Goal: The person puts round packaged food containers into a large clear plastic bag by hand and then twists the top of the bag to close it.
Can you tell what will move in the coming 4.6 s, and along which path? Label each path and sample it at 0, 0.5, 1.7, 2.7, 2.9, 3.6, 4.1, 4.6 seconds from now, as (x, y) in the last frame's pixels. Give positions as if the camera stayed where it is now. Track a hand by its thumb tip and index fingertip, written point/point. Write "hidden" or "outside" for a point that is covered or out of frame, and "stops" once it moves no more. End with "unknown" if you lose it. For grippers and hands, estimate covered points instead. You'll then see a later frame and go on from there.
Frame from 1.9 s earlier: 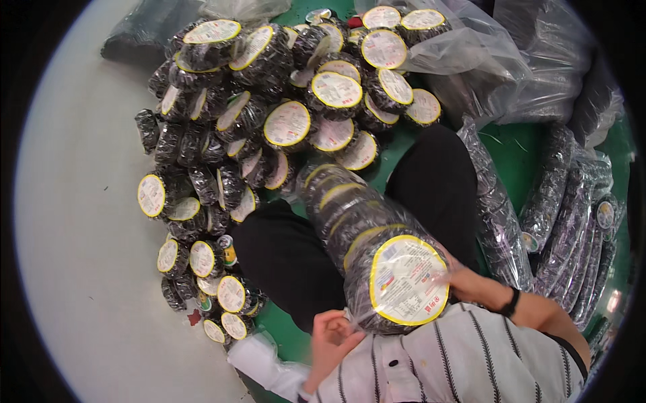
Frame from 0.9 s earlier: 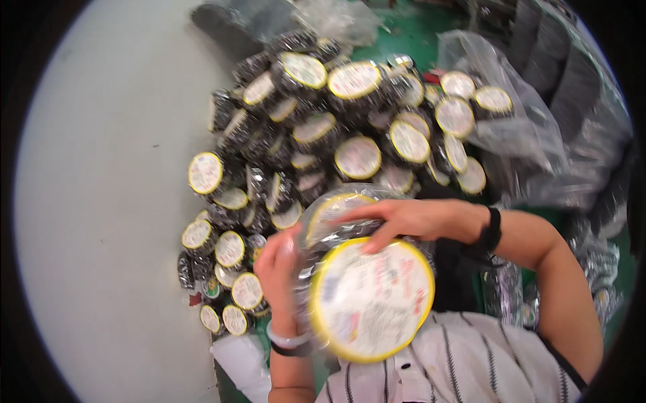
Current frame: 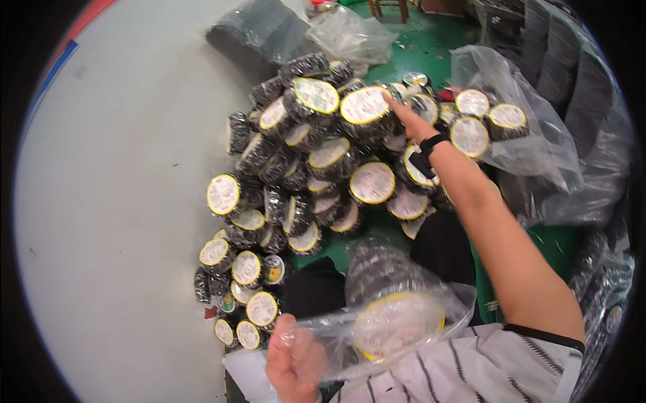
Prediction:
long clear plastic bag: (384, 307) (387, 321) (410, 319) (337, 260) (268, 89) outside outside outside
round seaweed pack with yellow-rimmed label: (368, 111) (397, 338) hidden hidden hidden hidden hidden hidden
round seaweed pack with yellow-rimmed label: (420, 166) (420, 166) (508, 381) (310, 286) hidden hidden hidden hidden
round seaweed pack with yellow-rimmed label: (507, 121) (507, 121) (507, 121) (493, 82) (397, 279) (486, 367) hidden outside
left hand: (269, 338)/(281, 342) (330, 387)/(322, 366) (336, 390)/(340, 376) (163, 299)/(181, 284) (208, 302)/(223, 277) outside unknown
right hand: (384, 99)/(400, 101) (428, 324)/(416, 276) (473, 365)/(466, 278) (501, 99)/(502, 78) (562, 86)/(507, 52) (580, 345)/(509, 284) outside outside/(389, 400)

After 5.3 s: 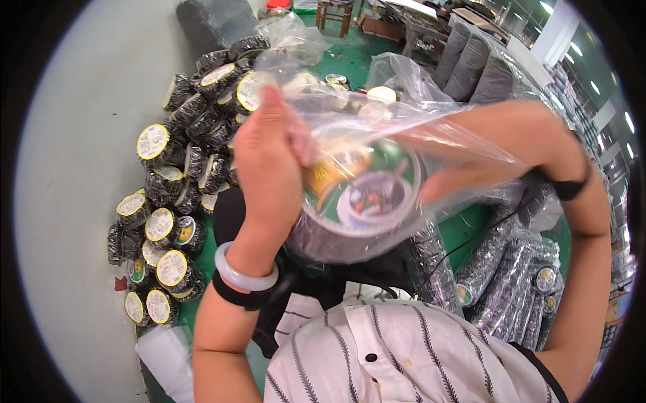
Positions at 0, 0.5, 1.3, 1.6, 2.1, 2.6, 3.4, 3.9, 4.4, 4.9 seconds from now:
long clear plastic bag: (363, 186) (371, 184) (372, 187) (375, 172) (360, 176) (347, 164) (354, 191) (382, 204) hidden hidden
long clear plastic bag: hidden hidden hidden hidden hidden hidden hidden (205, 395) (205, 395) (219, 353)
round seaweed pack with yellow-rimmed label: (358, 186) (361, 176) (377, 182) (376, 162) (361, 189) (351, 172) (356, 193) (444, 167) hidden hidden
left hand: (297, 110)/(310, 141) (388, 175)/(380, 175) (355, 155)/(370, 129) (349, 168)/(351, 112) (360, 161)/(368, 128) (310, 159)/(299, 152) (354, 148)/(370, 135) (325, 208)/(326, 206) (175, 294)/(176, 293) (243, 326)/(234, 334)
right hand: (435, 196)/(382, 132) (436, 112)/(412, 129) (350, 136)/(324, 162) (362, 156)/(352, 175) (395, 164)/(398, 146) (391, 156)/(395, 153) (388, 150)/(392, 146) (410, 183)/(396, 184) (382, 160)/(363, 166) (189, 241)/(209, 247)

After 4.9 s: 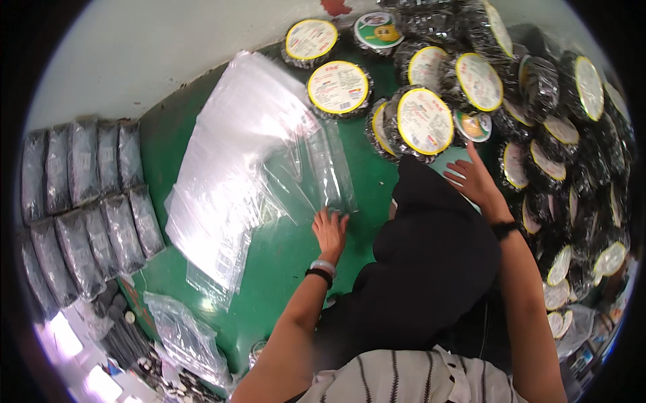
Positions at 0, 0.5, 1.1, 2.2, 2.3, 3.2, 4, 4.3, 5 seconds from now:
long clear plastic bag: (293, 171) (264, 149) (470, 285) (429, 206) (416, 208) (437, 214) (453, 233) (446, 255) (473, 245)
round seaweed pack with yellow-rimmed label: (422, 123) (558, 170) (580, 295) (447, 218) (445, 234) (445, 218) hidden hidden (466, 264)
round seaweed pack with yellow-rimmed label: (386, 129) (386, 129) (386, 129) (386, 129) (386, 129) (469, 224) (476, 219) (478, 233) (479, 267)
round seaweed pack with yellow-rimmed label: (474, 83) (474, 83) (474, 83) (474, 83) (474, 83) (474, 83) (479, 89) (485, 177) (484, 244)
left hand: (351, 215)/(334, 202) (294, 149)/(292, 146) (549, 315)/(533, 314) (449, 287)/(449, 304) (420, 246)/(423, 270) (462, 295)/(452, 292) (442, 226)/(440, 241) (434, 205)/(440, 210) (504, 317)/(504, 305)
right hand: (469, 147)/(454, 162) (565, 186)/(551, 167) (545, 307)/(538, 277) (454, 235)/(478, 202) (444, 231)/(448, 207) (487, 220)/(477, 211) (500, 112)/(485, 124) (498, 176)/(480, 160) (474, 260)/(494, 228)

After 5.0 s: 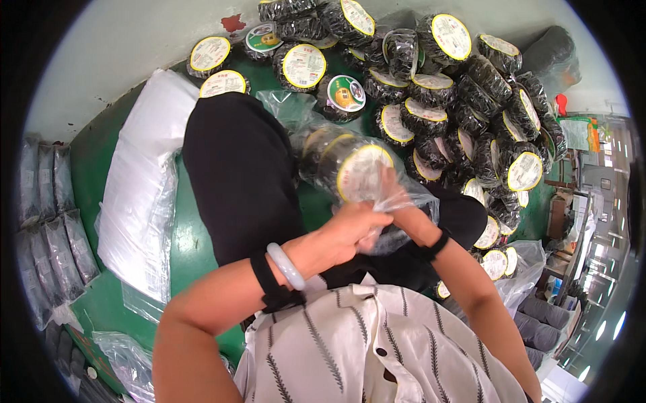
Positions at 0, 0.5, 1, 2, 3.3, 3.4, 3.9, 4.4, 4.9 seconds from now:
long clear plastic bag: (348, 171) (401, 180) (375, 173) (395, 179) (475, 243) (454, 233) (426, 206) (458, 220) (400, 221)
round seaweed pack with yellow-rimmed label: (318, 153) (344, 150) hidden hidden hidden hidden hidden hidden hidden
round seaweed pack with yellow-rimmed label: (338, 161) (366, 157) hidden hidden hidden hidden hidden hidden hidden
round seaweed pack with yellow-rimmed label: (363, 173) (391, 166) (387, 165) hidden hidden hidden hidden hidden hidden
round seaweed pack with yellow-rimmed label: (448, 40) (448, 40) (448, 40) (411, 181) hidden hidden hidden hidden hidden
round seaweed pack with yellow-rimmed label: (401, 53) (401, 53) (401, 53) (401, 53) (401, 213) (453, 206) (441, 202) hidden hidden
round seaweed pack with yellow-rimmed label: (523, 169) (523, 169) (523, 169) (523, 169) (523, 169) (523, 169) (542, 146) (419, 190) (379, 208)
round seaweed pack with yellow-rimmed label: hidden hidden hidden hidden hidden hidden hidden (514, 230) (464, 195)
left hand: (400, 219)/(396, 210) (474, 263)/(480, 257) (336, 173)/(338, 194) (360, 140)/(361, 150) (492, 311)/(512, 270) (423, 243)/(433, 212) (400, 132)/(395, 142) (440, 238)/(441, 203) (351, 192)/(362, 203)
right hand: (365, 198)/(376, 168) (382, 198)/(394, 158) (458, 60)/(442, 70) (426, 135)/(411, 122) (468, 234)/(469, 216) (515, 205)/(510, 195) (549, 168)/(552, 164) (429, 241)/(436, 222) (465, 204)/(464, 221)

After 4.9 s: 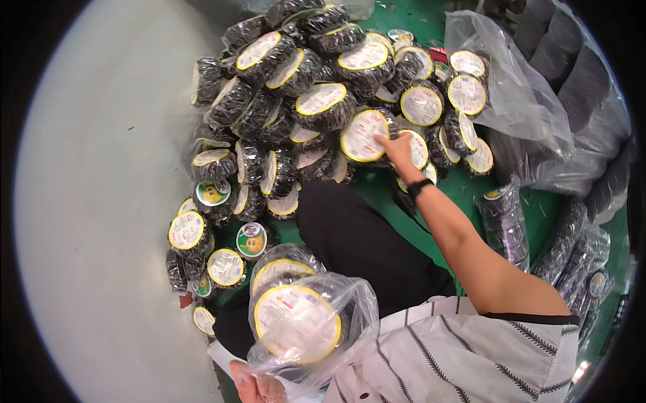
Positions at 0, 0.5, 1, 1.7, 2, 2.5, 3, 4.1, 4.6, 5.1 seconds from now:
long clear plastic bag: (308, 317) (332, 323) (297, 322) (321, 324) (278, 323) (267, 329) (325, 339) (167, 332) outside outside
round seaweed pack with yellow-rimmed label: (365, 136) (337, 320) (297, 326) hidden hidden hidden hidden hidden hidden hidden
round seaweed pack with yellow-rimmed label: (412, 150) (412, 150) (407, 149) (365, 385) (275, 342) (244, 333) hidden hidden hidden hidden
round seaweed pack with yellow-rimmed label: (421, 176) (421, 176) (421, 176) (421, 176) (421, 176) (382, 145) (374, 401) (163, 360) hidden hidden
round seaweed pack with yellow-rimmed label: (324, 106) (324, 106) (324, 106) (324, 106) (324, 106) (324, 106) (324, 106) (293, 107) outside outside
left hand: (246, 379)/(254, 376) (346, 398)/(333, 393) (223, 394)/(244, 379) (325, 397)/(322, 394) outside/(213, 401) outside/(149, 377) outside (55, 311)/(62, 313) outside outside
right hand: (376, 137)/(401, 133) (349, 280)/(336, 267) (415, 151)/(428, 162) (385, 363)/(352, 294) (393, 326)/(371, 338) (407, 140)/(425, 121) outside/(373, 330) (324, 124)/(301, 88) outside outside

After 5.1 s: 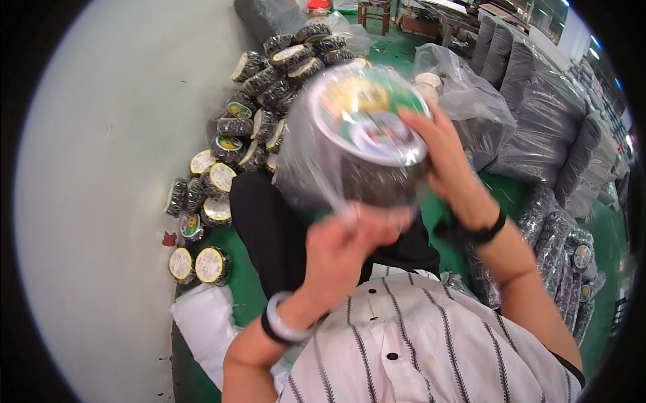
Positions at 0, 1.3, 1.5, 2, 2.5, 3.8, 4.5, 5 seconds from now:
long clear plastic bag: (343, 156) (306, 114) (316, 118) (330, 110) (339, 105) (330, 120) (379, 156) (381, 148)
round seaweed pack with yellow-rimmed label: (361, 131) (300, 102) (316, 111) (338, 79) (352, 73) (334, 96) (398, 127) hidden
left hand: (370, 227)/(381, 227) (297, 93)/(298, 102) (329, 111)/(329, 106) (283, 66)/(299, 72) (328, 99)/(338, 80) (278, 129)/(278, 125) (347, 84)/(340, 69) (331, 112)/(339, 98)
right hand: (401, 123)/(392, 102) (396, 69)/(359, 39) (337, 89)/(327, 91) (314, 79)/(306, 62) (302, 121)/(290, 71) (369, 119)/(374, 112) (349, 105)/(336, 106) (350, 104)/(354, 97)

